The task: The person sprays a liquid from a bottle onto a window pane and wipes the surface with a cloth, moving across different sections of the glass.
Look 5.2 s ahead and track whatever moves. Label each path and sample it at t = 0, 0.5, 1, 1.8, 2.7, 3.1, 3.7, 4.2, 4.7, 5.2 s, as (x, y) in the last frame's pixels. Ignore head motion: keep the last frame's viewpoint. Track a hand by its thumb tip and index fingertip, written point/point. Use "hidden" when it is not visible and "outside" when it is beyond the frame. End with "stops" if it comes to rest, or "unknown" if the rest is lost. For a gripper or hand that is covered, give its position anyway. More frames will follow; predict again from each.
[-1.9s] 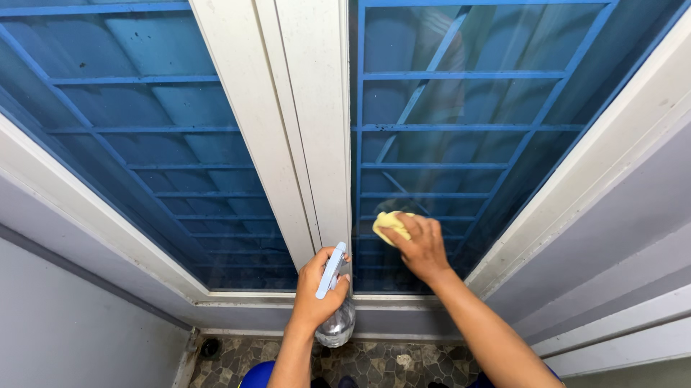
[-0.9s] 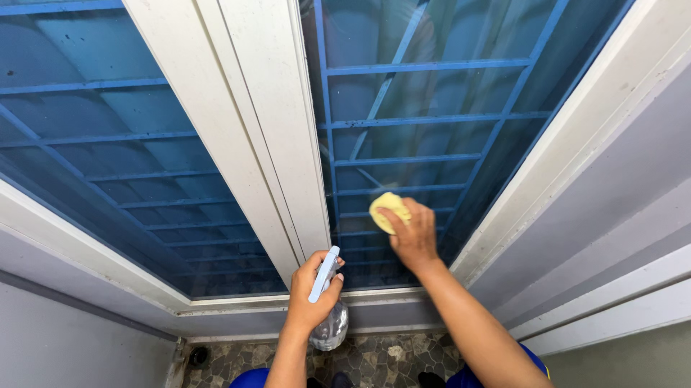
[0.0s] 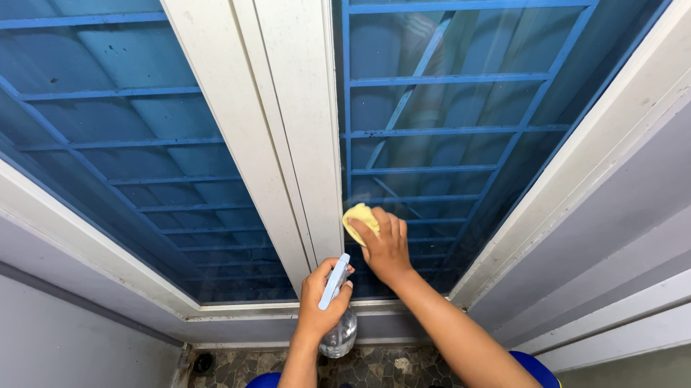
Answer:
clear spray bottle with light blue trigger: (337, 318) (336, 316) (340, 315) (341, 314) (349, 317) (350, 317) (358, 319) (365, 325) (368, 339) (365, 342)
yellow cloth: (361, 222) (375, 183) (366, 222) (372, 200) (396, 203) (406, 222) (422, 211) (452, 247) (473, 274) (472, 267)
left hand: (349, 282)/(349, 268) (348, 280)/(349, 265) (352, 282)/(353, 268) (355, 282)/(357, 268) (364, 287)/(366, 274) (365, 288)/(368, 275) (376, 286)/(377, 274) (386, 288)/(387, 281) (380, 302)/(387, 291) (375, 305)/(385, 293)
right hand: (365, 239)/(351, 220) (375, 202)/(366, 179) (372, 237)/(357, 220) (372, 218)/(363, 196) (393, 219)/(384, 199) (412, 236)/(398, 222) (420, 227)/(412, 208) (441, 249)/(454, 232) (466, 271)/(482, 255) (464, 265)/(479, 248)

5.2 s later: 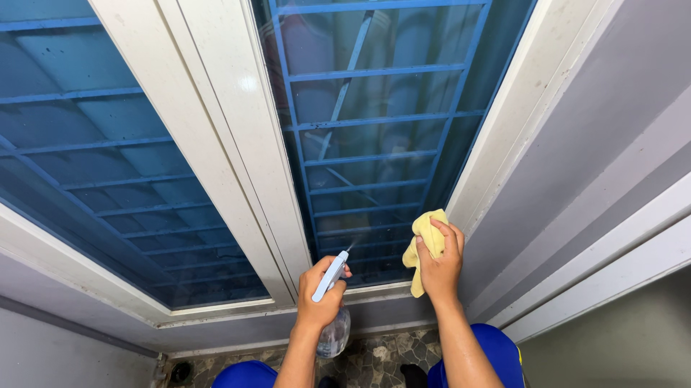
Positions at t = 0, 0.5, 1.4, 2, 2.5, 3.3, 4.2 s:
yellow cloth: (426, 239) (448, 166) (448, 182) (427, 191) (417, 185) (411, 177) (389, 171)
right hand: (419, 239)/(431, 222) (435, 173)/(451, 155) (446, 175)/(466, 163) (422, 201)/(425, 183) (409, 197)/(414, 179) (401, 186)/(409, 168) (382, 184)/(384, 165)

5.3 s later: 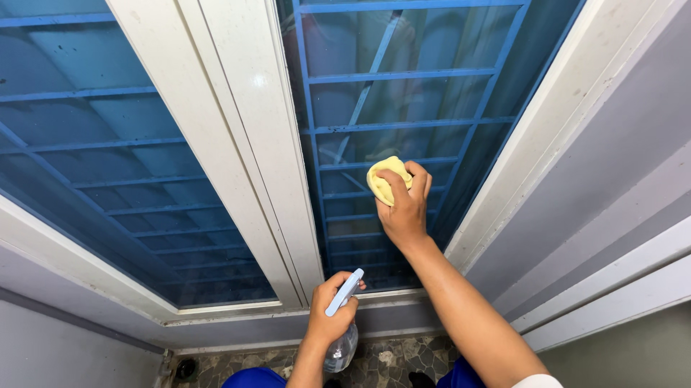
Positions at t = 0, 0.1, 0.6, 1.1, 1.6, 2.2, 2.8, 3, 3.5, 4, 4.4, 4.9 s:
clear spray bottle with light blue trigger: (340, 332) (340, 331) (336, 334) (336, 331) (332, 326) (329, 325) (330, 328) (329, 326) (320, 326) (318, 326) (314, 320) (315, 316)
yellow cloth: (388, 179) (388, 181) (418, 205) (382, 175) (410, 209) (369, 170) (433, 199) (426, 174) (351, 205) (415, 200) (381, 165) (348, 209)
left hand: (351, 297)/(361, 284) (352, 297)/(362, 284) (347, 300)/(357, 286) (347, 297)/(358, 283) (343, 293)/(353, 279) (337, 291)/(347, 276) (338, 292)/(347, 277) (339, 290)/(346, 277) (328, 290)/(336, 275) (324, 289)/(331, 273) (318, 284)/(325, 267) (320, 280)/(327, 265)
right hand: (380, 193)/(380, 174) (379, 197)/(376, 178) (410, 214)/(410, 201) (373, 185)/(372, 169) (412, 220)/(404, 207) (368, 181)/(362, 165) (429, 210)/(425, 194) (413, 180)/(419, 166) (356, 215)/(338, 206) (413, 210)/(407, 195) (370, 174)/(373, 157) (357, 218)/(338, 210)

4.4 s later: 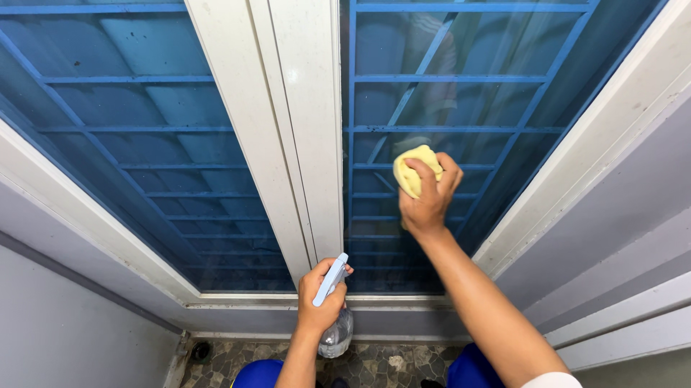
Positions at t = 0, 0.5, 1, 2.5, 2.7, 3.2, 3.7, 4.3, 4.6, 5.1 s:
clear spray bottle with light blue trigger: (334, 318) (335, 314) (343, 311) (348, 283) (342, 285) (338, 287) (336, 284) (331, 288) stops
yellow cloth: (416, 170) (376, 211) (416, 218) (502, 209) (503, 176) (463, 192) (484, 162) (436, 208) (490, 187) (463, 167)
left hand: (341, 283)/(348, 267) (343, 279)/(351, 264) (354, 275)/(363, 260) (362, 244)/(377, 229) (356, 246)/(372, 230) (353, 251)/(368, 236) (349, 250)/(364, 235) (345, 252)/(358, 237) stops
right hand: (403, 178)/(409, 161) (384, 221)/(367, 211) (416, 230)/(407, 215) (490, 209)/(514, 189) (486, 183)/(508, 161) (457, 205)/(455, 187) (467, 173)/(483, 149) (439, 223)/(427, 204) (483, 203)/(483, 182) (452, 181)/(456, 160)

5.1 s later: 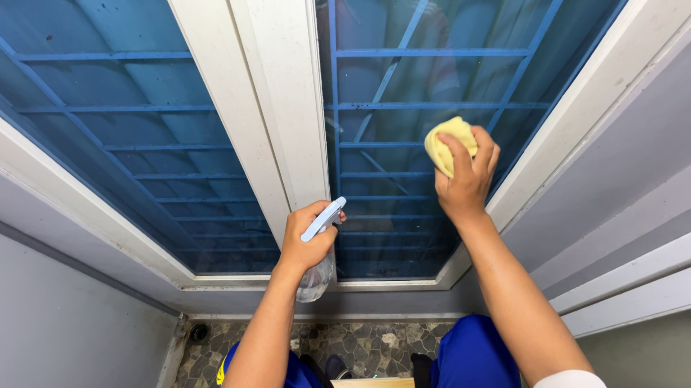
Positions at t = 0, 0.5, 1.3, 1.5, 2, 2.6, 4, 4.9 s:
clear spray bottle with light blue trigger: (315, 264) (312, 269) (309, 273) (309, 274) (310, 271) (304, 271) (302, 271) (306, 276)
yellow cloth: (449, 144) (476, 157) (412, 196) (451, 183) (411, 144) (425, 185) (393, 128) (420, 180)
left hand: (328, 229)/(342, 217) (326, 231)/(338, 219) (324, 236)/(336, 224) (322, 238)/(336, 224) (323, 237)/(336, 223) (317, 235)/(330, 222) (316, 236)/(329, 221) (320, 242)/(333, 229)
right hand: (439, 159)/(441, 137) (462, 167)/(472, 145) (417, 208)/(401, 194) (451, 200)/(442, 179) (408, 160)/(402, 133) (427, 199)/(415, 180) (392, 147)/(378, 117) (429, 197)/(413, 176)

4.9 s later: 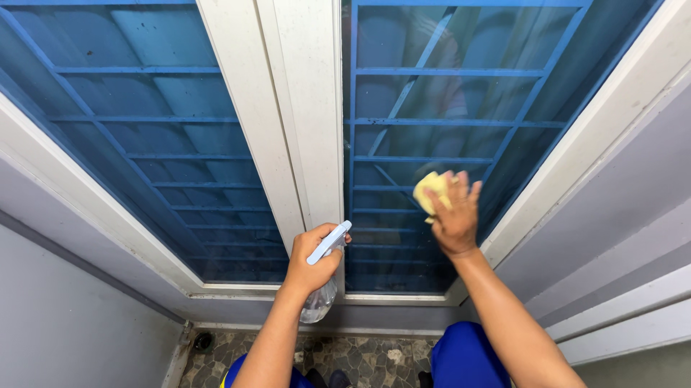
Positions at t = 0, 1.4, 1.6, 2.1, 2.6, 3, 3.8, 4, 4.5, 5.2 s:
clear spray bottle with light blue trigger: (320, 285) (361, 313) (364, 318) (367, 319) (370, 314) (372, 306) (376, 281) (377, 280) (383, 261) (393, 257)
yellow cloth: (433, 193) (420, 265) (411, 271) (415, 279) (422, 271) (430, 277) (443, 274) (458, 265) (464, 241) (477, 236)
left hand: (334, 251)/(347, 239) (378, 283)/(393, 268) (385, 285)/(397, 274) (385, 283)/(398, 271) (389, 282)/(405, 270) (393, 280)/(408, 267) (394, 257)/(408, 245) (395, 258)/(411, 247) (402, 245)/(420, 236) (414, 239)/(430, 230)
right hand: (442, 210)/(427, 189) (431, 249)/(423, 246) (431, 257)/(412, 252) (433, 271)/(421, 256) (437, 272)/(428, 257) (450, 261)/(430, 251) (449, 280)/(447, 275) (465, 271)/(465, 257) (468, 254)/(467, 232) (487, 253)/(484, 241)

